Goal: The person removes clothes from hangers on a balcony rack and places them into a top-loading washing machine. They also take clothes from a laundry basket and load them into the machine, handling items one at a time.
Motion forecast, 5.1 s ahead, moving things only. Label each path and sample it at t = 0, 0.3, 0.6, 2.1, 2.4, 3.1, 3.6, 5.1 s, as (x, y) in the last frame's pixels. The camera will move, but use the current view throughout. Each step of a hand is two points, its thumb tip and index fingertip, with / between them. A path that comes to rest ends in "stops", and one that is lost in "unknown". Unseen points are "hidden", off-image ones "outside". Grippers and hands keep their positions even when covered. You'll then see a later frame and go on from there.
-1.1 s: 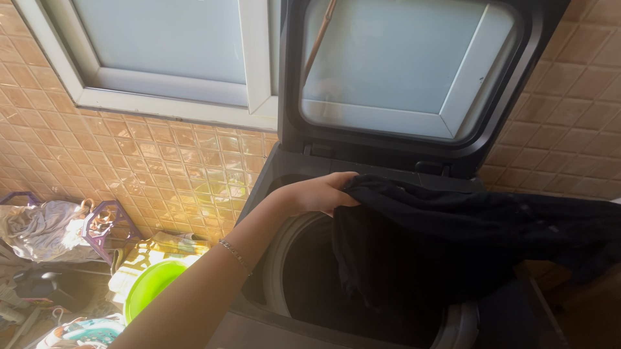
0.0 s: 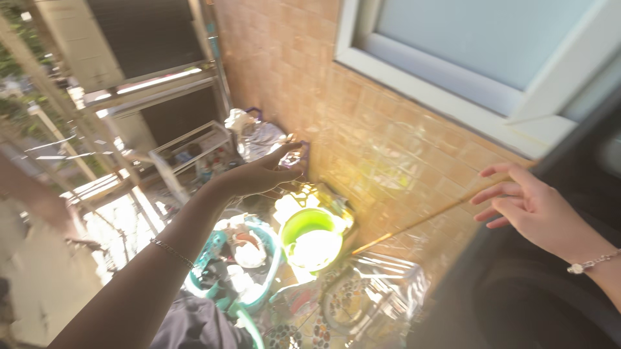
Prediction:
black garment with blue stripes: (254, 271) (254, 271) (254, 271) (235, 247) (204, 213) (256, 142) outside hidden
left hand: (301, 172)/(301, 146) (217, 188)/(221, 181) (173, 230)/(179, 227) (203, 263)/(204, 256) (211, 249)/(198, 221) (245, 170)/(256, 159) (523, 193)/(519, 192) (118, 171)/(94, 100)
right hand: (495, 198)/(483, 178) (354, 186)/(345, 182) (293, 195)/(286, 195) (259, 253)/(264, 254) (253, 218)/(251, 223) (389, 121)/(395, 78) outside (218, 108)/(199, 91)

